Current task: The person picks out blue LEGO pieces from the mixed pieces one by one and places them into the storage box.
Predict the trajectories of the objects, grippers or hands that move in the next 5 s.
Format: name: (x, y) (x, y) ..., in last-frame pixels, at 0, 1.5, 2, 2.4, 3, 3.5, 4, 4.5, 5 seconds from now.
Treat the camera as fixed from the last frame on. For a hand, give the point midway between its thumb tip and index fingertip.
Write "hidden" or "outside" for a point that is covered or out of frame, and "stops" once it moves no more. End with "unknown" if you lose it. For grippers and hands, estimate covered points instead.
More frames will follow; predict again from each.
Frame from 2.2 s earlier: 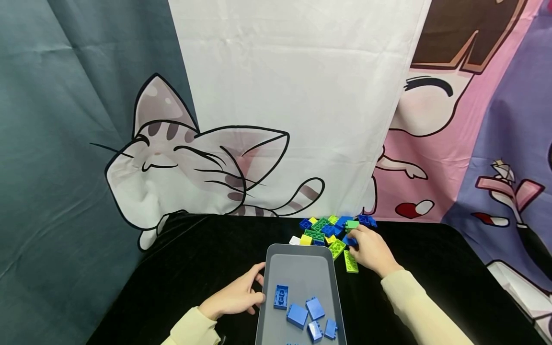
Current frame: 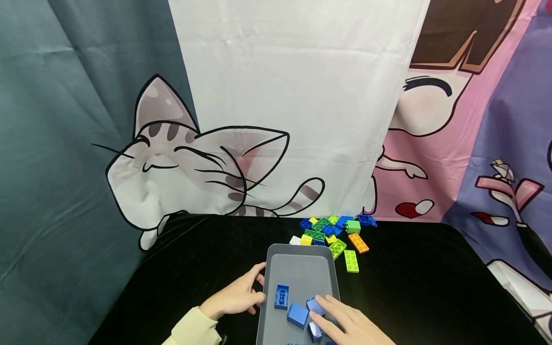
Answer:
blue star-shaped LEGO piece: (372, 221) (372, 221) (371, 222) (371, 222) (370, 222) (374, 227) (374, 238) (374, 249) (343, 273)
right hand: (317, 339) (343, 255) (352, 232) (364, 223) (369, 228) (374, 233) (380, 243) (371, 253) (336, 277)

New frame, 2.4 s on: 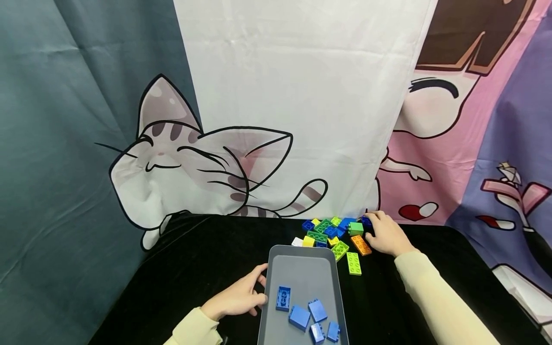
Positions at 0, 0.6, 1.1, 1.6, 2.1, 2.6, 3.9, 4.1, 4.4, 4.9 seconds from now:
blue star-shaped LEGO piece: (374, 224) (374, 224) (377, 229) (377, 240) (378, 252) (346, 275) (283, 330) stops
right hand: (367, 226) (372, 230) (377, 235) (384, 246) (374, 255) (339, 280) (301, 328) (307, 313) (318, 286) (335, 257)

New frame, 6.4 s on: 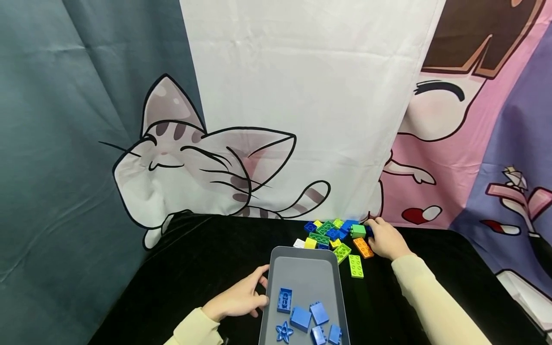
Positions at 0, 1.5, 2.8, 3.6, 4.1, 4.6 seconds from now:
blue square LEGO brick: (369, 231) (339, 273) (294, 340) stops
right hand: (368, 232) (336, 278) (305, 329) (329, 254) (333, 237) (341, 231)

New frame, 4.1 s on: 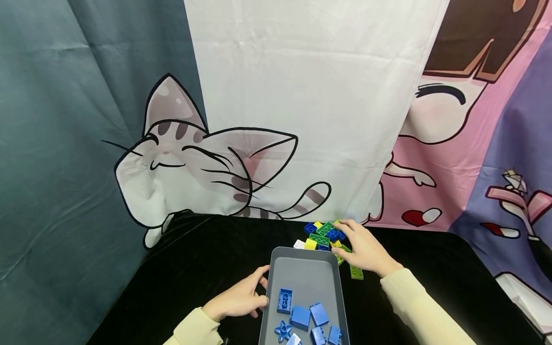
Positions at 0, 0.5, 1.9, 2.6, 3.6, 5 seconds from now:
blue square LEGO brick: (346, 229) (345, 230) (362, 237) (353, 251) (333, 293) (333, 315)
right hand: (334, 238) (341, 232) (365, 244) (357, 259) (336, 302) (324, 313)

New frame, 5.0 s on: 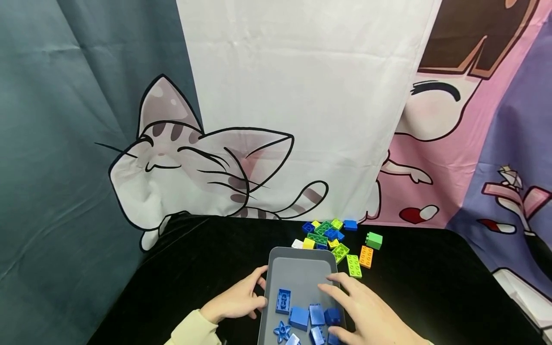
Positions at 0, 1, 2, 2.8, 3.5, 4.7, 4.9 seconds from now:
blue rectangular LEGO brick: (350, 225) (350, 225) (348, 225) (348, 231) (351, 242) (326, 292) (323, 282)
right hand: (323, 312) (330, 261) (347, 230) (352, 238) (353, 247) (323, 304) (323, 304)

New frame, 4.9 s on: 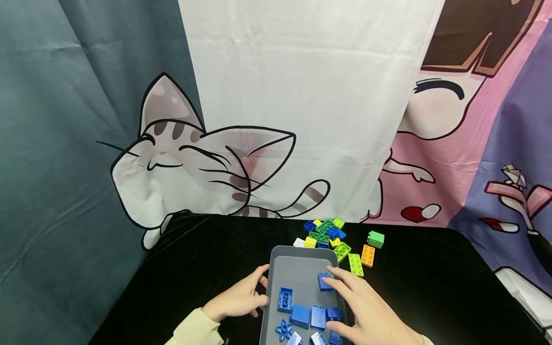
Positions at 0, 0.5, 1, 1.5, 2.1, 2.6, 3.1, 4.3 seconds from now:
blue square LEGO brick: (333, 232) (333, 232) (333, 232) (333, 232) (332, 233) (335, 234) (336, 238) (324, 271)
right hand: (325, 303) (325, 293) (327, 265) (329, 244) (329, 237) (333, 239) (336, 241) (324, 277)

